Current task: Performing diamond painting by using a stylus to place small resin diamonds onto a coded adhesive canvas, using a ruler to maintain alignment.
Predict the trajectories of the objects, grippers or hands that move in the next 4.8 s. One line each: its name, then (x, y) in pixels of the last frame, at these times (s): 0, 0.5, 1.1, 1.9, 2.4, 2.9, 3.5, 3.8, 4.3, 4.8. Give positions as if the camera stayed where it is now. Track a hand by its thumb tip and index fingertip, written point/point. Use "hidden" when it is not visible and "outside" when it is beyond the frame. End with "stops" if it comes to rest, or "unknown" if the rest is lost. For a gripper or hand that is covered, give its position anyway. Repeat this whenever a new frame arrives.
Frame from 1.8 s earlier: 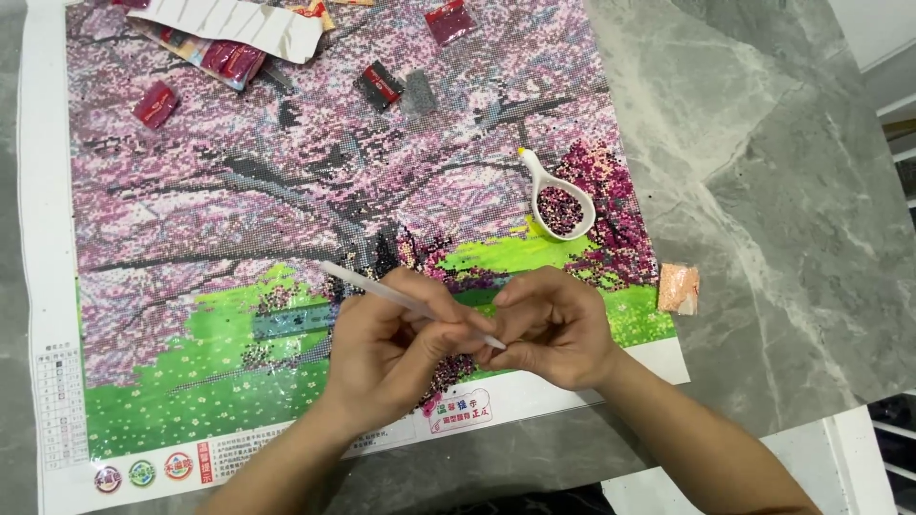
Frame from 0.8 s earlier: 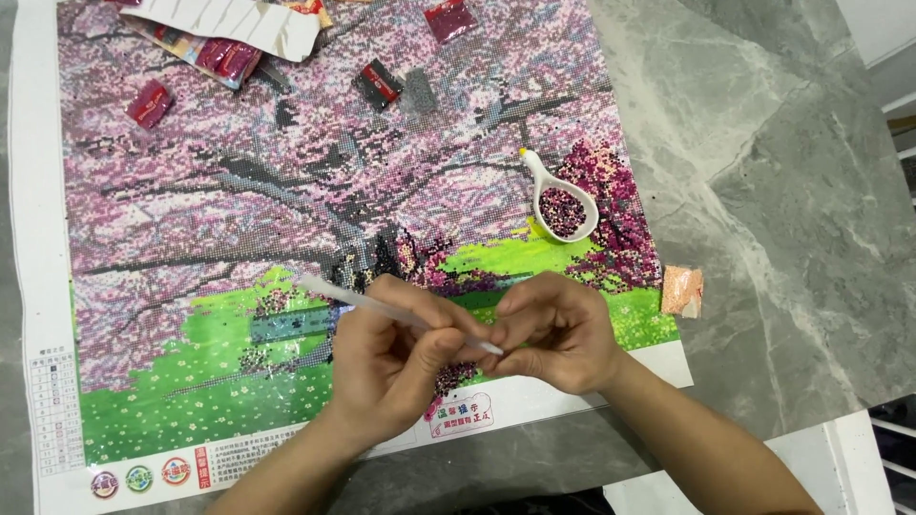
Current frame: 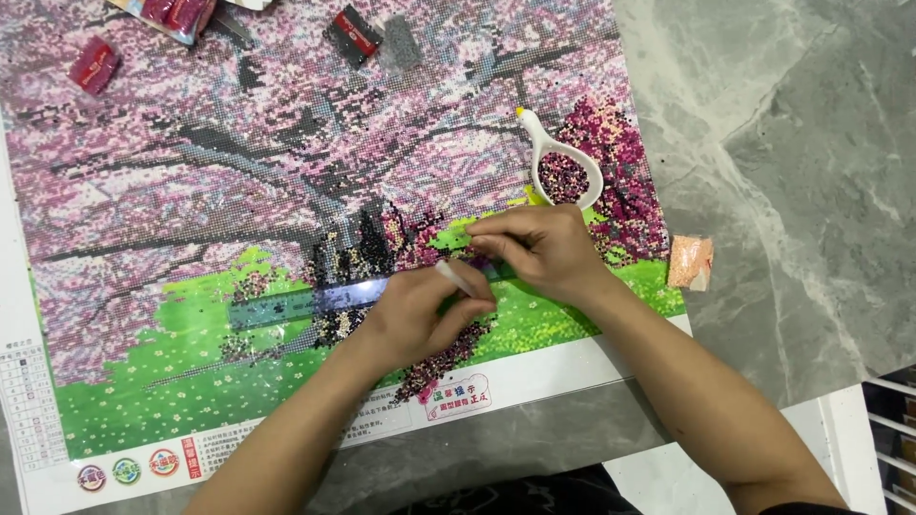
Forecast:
translucent white stylus: (458, 282) (475, 287) (473, 284) (478, 288) (471, 284) (411, 274) (347, 331) (369, 330) (384, 325) (373, 303)
left hand: (494, 303)/(493, 294) (503, 311)/(499, 302) (505, 308)/(500, 298) (506, 313)/(500, 306) (501, 314)/(497, 305) (442, 291)/(446, 290) (411, 342)/(397, 326) (441, 329)/(418, 311) (457, 308)/(437, 303) (446, 293)/(433, 288)
right hand: (479, 235)/(468, 228) (476, 232)/(467, 233) (475, 233)/(465, 232) (472, 235)/(464, 232) (471, 239)/(462, 235) (469, 242)/(461, 237) (474, 303)/(482, 299) (473, 319)/(478, 294) (475, 293)/(472, 288) (476, 307)/(478, 309)

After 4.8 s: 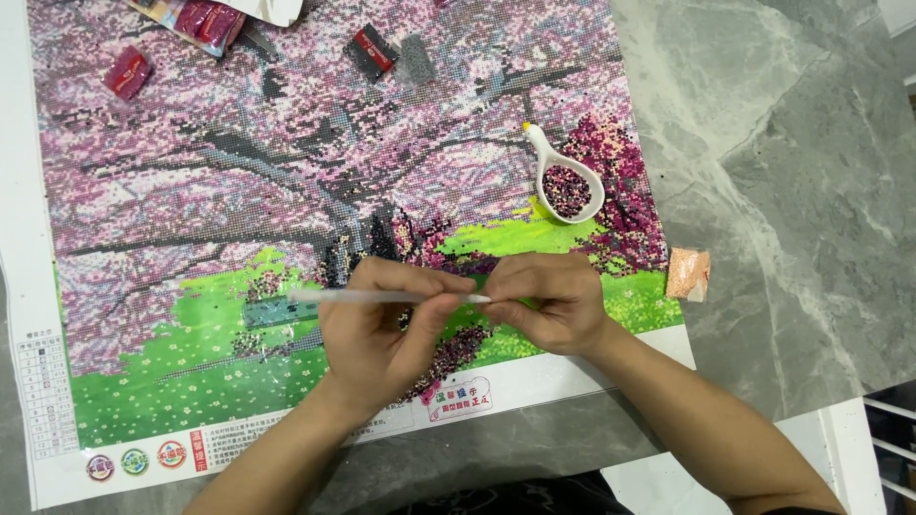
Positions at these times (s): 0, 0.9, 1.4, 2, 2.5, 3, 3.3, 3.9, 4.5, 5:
translucent white stylus: (386, 296) (411, 276) (408, 273) (357, 196) (396, 217) (375, 203) (368, 193) (401, 202) (391, 196) (402, 197)
left hand: (454, 290)/(442, 284) (456, 297)/(455, 288) (453, 294)/(452, 285) (400, 195)/(391, 192) (437, 220)/(429, 210) (411, 202)/(406, 192) (407, 192)/(399, 182) (431, 203)/(426, 194) (423, 200)/(418, 192) (427, 203)/(424, 200)
right hand: (481, 306)/(483, 308) (486, 330)/(493, 328) (486, 332)/(492, 329) (490, 259)/(487, 245) (476, 239)/(467, 235) (494, 221)/(482, 220) (495, 221)/(482, 220) (465, 239)/(459, 241) stops

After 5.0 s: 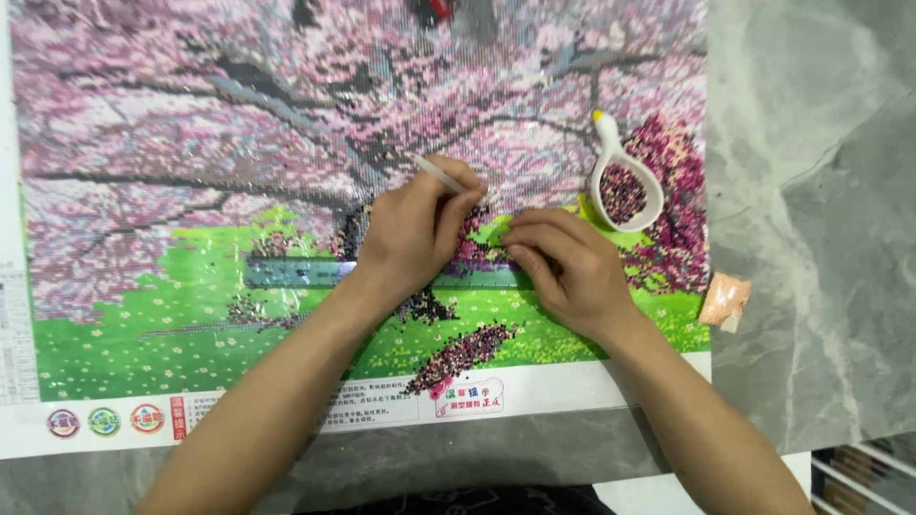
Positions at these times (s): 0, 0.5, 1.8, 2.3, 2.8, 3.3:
translucent white stylus: (447, 179) (453, 180) hidden (547, 373) stops
transparent blue ruler: (404, 275) (404, 275) (404, 275) (404, 275) (412, 279) (408, 224)
left hand: (474, 191)/(473, 187) (481, 201)/(475, 193) (546, 356)/(529, 335) (490, 318)/(462, 288) (451, 326)/(422, 305) (442, 243)/(427, 235)
right hand: (509, 241)/(504, 242) (500, 247)/(496, 241) (572, 223)/(556, 205) (608, 226)/(580, 216) (607, 231)/(582, 218) (565, 241)/(554, 229)

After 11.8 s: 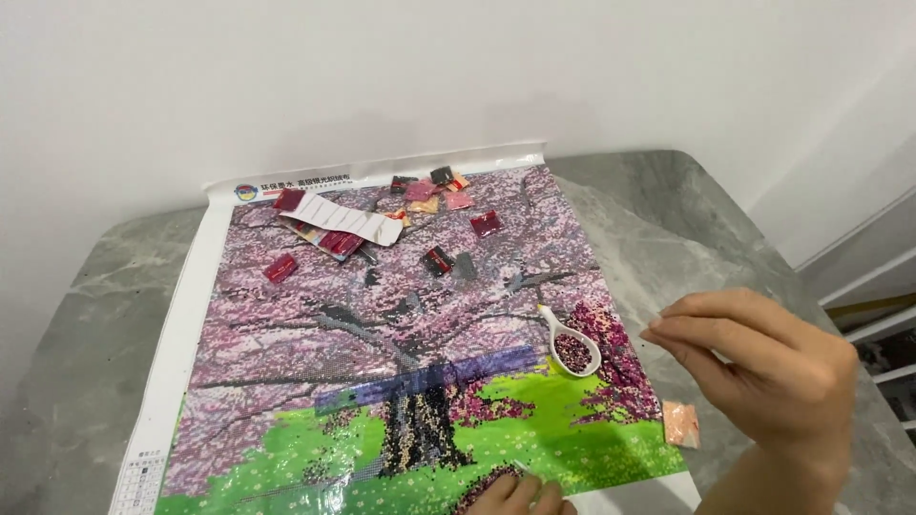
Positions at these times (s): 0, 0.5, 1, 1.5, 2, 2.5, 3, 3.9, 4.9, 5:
translucent white stylus: hidden hidden (444, 424) (431, 413) (426, 413) (422, 401) (429, 397) (427, 400) (427, 385) (431, 380)
small dark red wax piece: hidden (655, 332) (593, 393) (558, 404) (555, 413) (550, 412) (555, 415) stops
left hand: (580, 508)/(555, 510) (603, 486)/(577, 483) (512, 415)/(486, 422) (492, 406)/(480, 411) (482, 415)/(468, 415) (478, 412)/(456, 402) (483, 410)/(464, 404) (480, 417)/(460, 406) (470, 408)/(455, 397) (471, 400)/(455, 388)
right hand: (646, 332)/(659, 332) (645, 341)/(673, 323) (601, 398)/(643, 365) (573, 396)/(624, 388) (575, 404)/(623, 392) (569, 404)/(616, 395) (574, 405)/(621, 395) (573, 406)/(617, 394) (570, 408)/(606, 395) (572, 407)/(606, 394)

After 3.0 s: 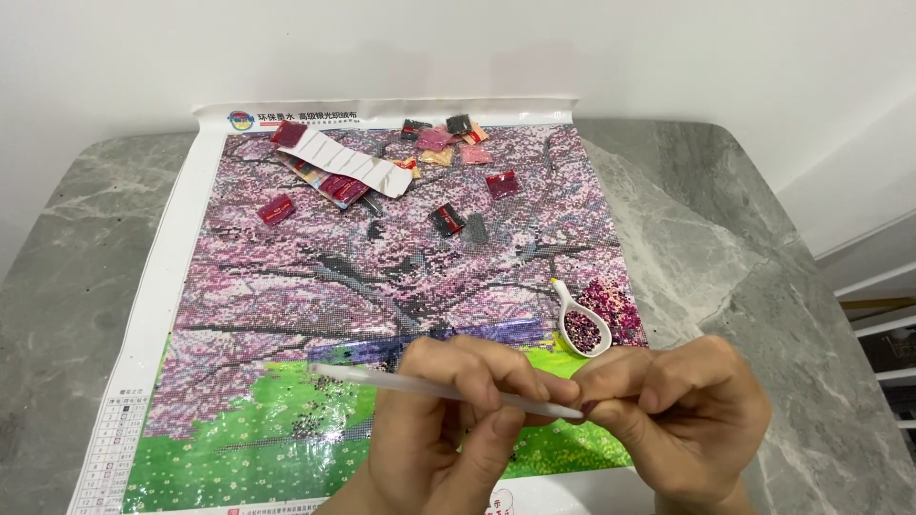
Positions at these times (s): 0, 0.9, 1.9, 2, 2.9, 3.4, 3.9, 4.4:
translucent white stylus: (445, 391) (443, 394) (445, 376) (449, 369) (470, 347) (472, 352) (474, 355) (465, 351)
left hand: (509, 413)/(486, 403) (505, 421)/(482, 404) (494, 409)/(477, 393) (496, 399)/(476, 382) (505, 368)/(485, 348) (510, 372)/(487, 354) (514, 372)/(489, 357) (507, 369)/(480, 352)
right hand: (604, 407)/(660, 403) (602, 407)/(655, 401) (600, 410)/(643, 400) (602, 409)/(644, 400) (595, 417)/(633, 396) (591, 415)/(632, 391) stops

